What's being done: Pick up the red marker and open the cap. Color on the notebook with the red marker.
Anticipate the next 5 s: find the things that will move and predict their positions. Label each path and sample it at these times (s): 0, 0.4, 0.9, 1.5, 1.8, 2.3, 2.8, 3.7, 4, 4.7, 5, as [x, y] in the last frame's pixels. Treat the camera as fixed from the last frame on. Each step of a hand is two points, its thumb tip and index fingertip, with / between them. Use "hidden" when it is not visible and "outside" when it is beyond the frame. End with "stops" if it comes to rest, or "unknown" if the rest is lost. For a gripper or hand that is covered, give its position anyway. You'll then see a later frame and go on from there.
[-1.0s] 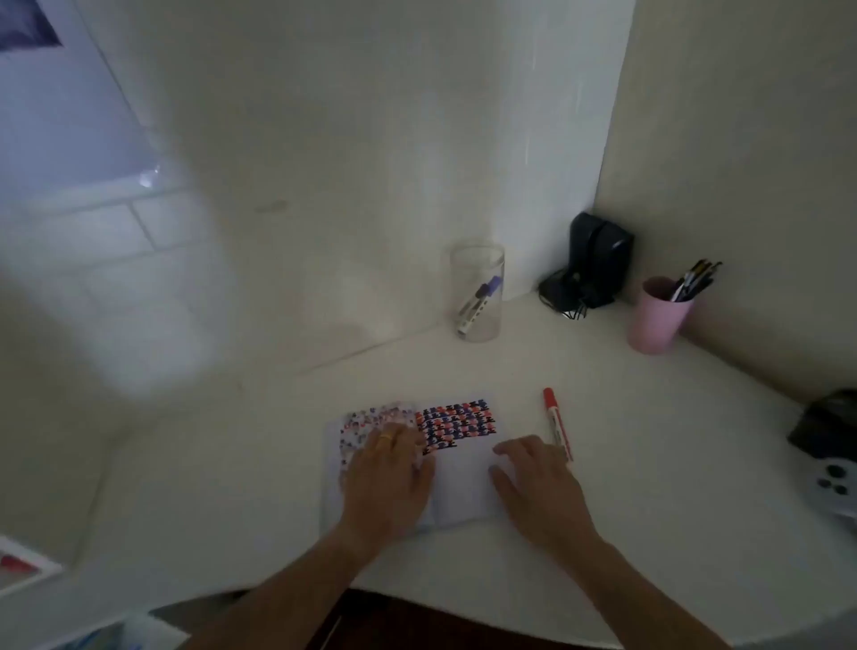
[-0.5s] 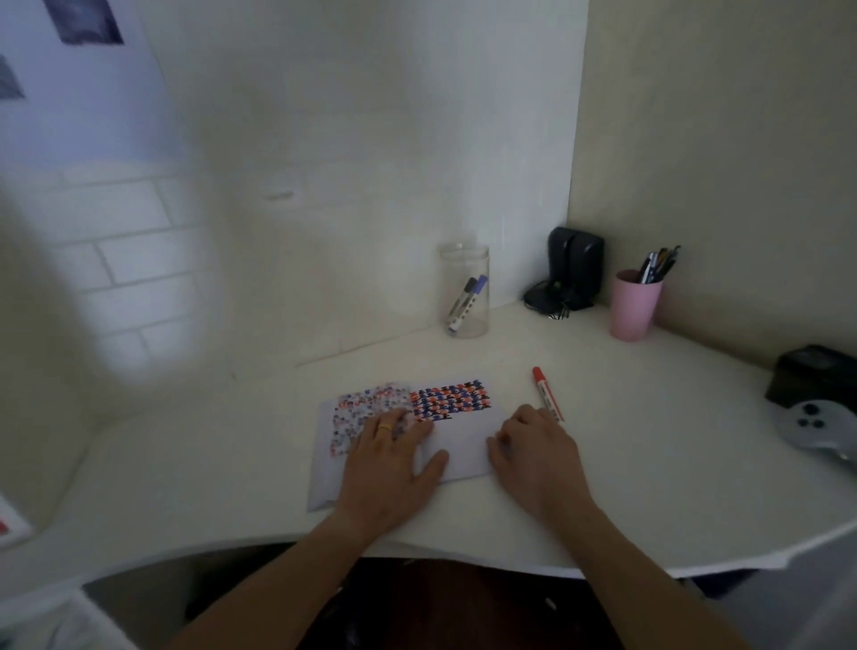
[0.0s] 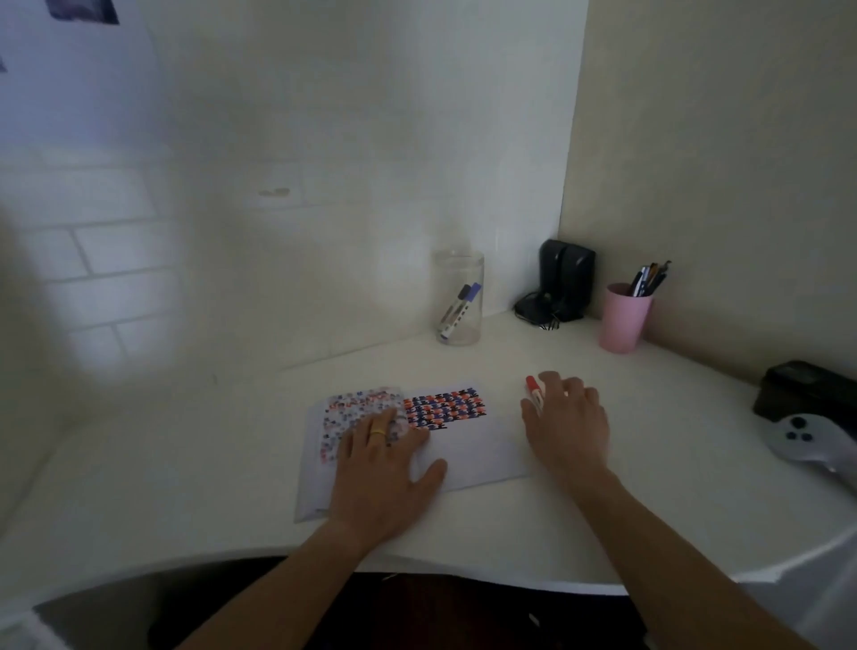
red whiteboard marker: [538, 401] [491, 371] [459, 371] [471, 367] [514, 354] [493, 375] [491, 396] [490, 396] [486, 398] [490, 393] [490, 375]
red marker cap: [532, 385] [468, 358] [423, 375] [435, 388] [402, 365] [421, 410] stops
left hand: [441, 460]/[424, 428] [432, 426]/[422, 422] [423, 375]/[418, 355] [436, 381]/[424, 392] [396, 363]/[397, 382] [422, 404]/[431, 400] stops
right hand: [531, 405]/[544, 385] [495, 371]/[491, 365] [455, 368]/[466, 351] [440, 362]/[437, 386] [486, 354]/[476, 357] [461, 384]/[459, 384] [462, 409]/[459, 406] [463, 409]/[461, 409] [460, 411]/[457, 409] [463, 404]/[463, 404] [471, 378]/[463, 372]

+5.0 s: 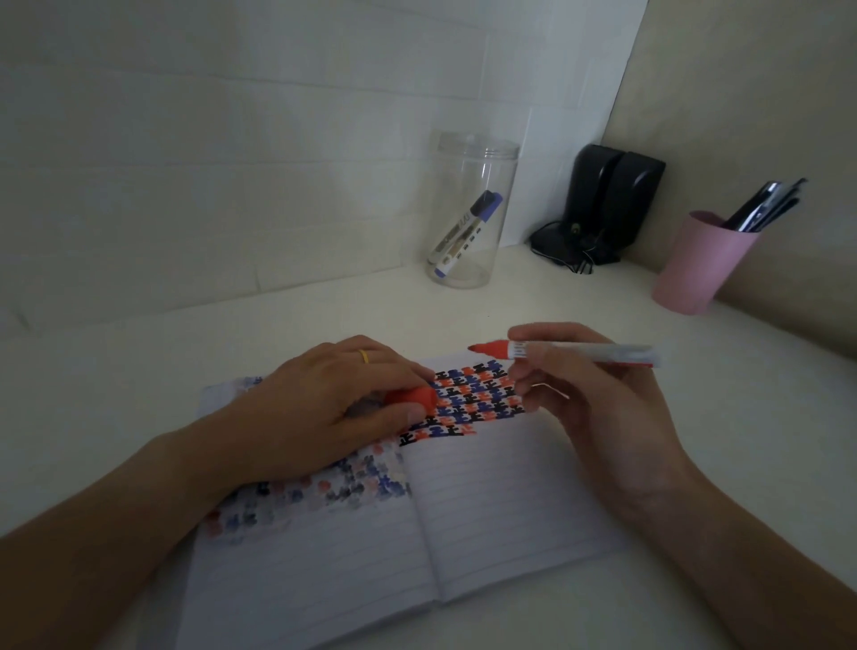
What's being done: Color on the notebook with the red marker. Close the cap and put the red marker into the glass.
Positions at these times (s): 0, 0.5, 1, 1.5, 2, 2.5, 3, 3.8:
red whiteboard marker: [565, 351] [535, 371] [495, 384] [506, 387] [491, 383] [545, 93] [466, 185] [468, 223]
red marker cap: [412, 399] [413, 392] [413, 387] [431, 388] [494, 308] [594, 58] [474, 150] [458, 189]
left hand: [425, 404]/[440, 382] [424, 398]/[437, 380] [430, 396]/[438, 372] [429, 394]/[434, 354] [437, 336]/[436, 254] [420, 347]/[431, 350] [409, 341]/[423, 347] [398, 390]/[417, 380]
right hand: [527, 353]/[512, 341] [512, 371]/[515, 369] [488, 390]/[475, 378] [506, 396]/[492, 377] [492, 387]/[487, 328] [540, 106]/[612, 41] [488, 117]/[489, 124] [497, 402]/[496, 396]

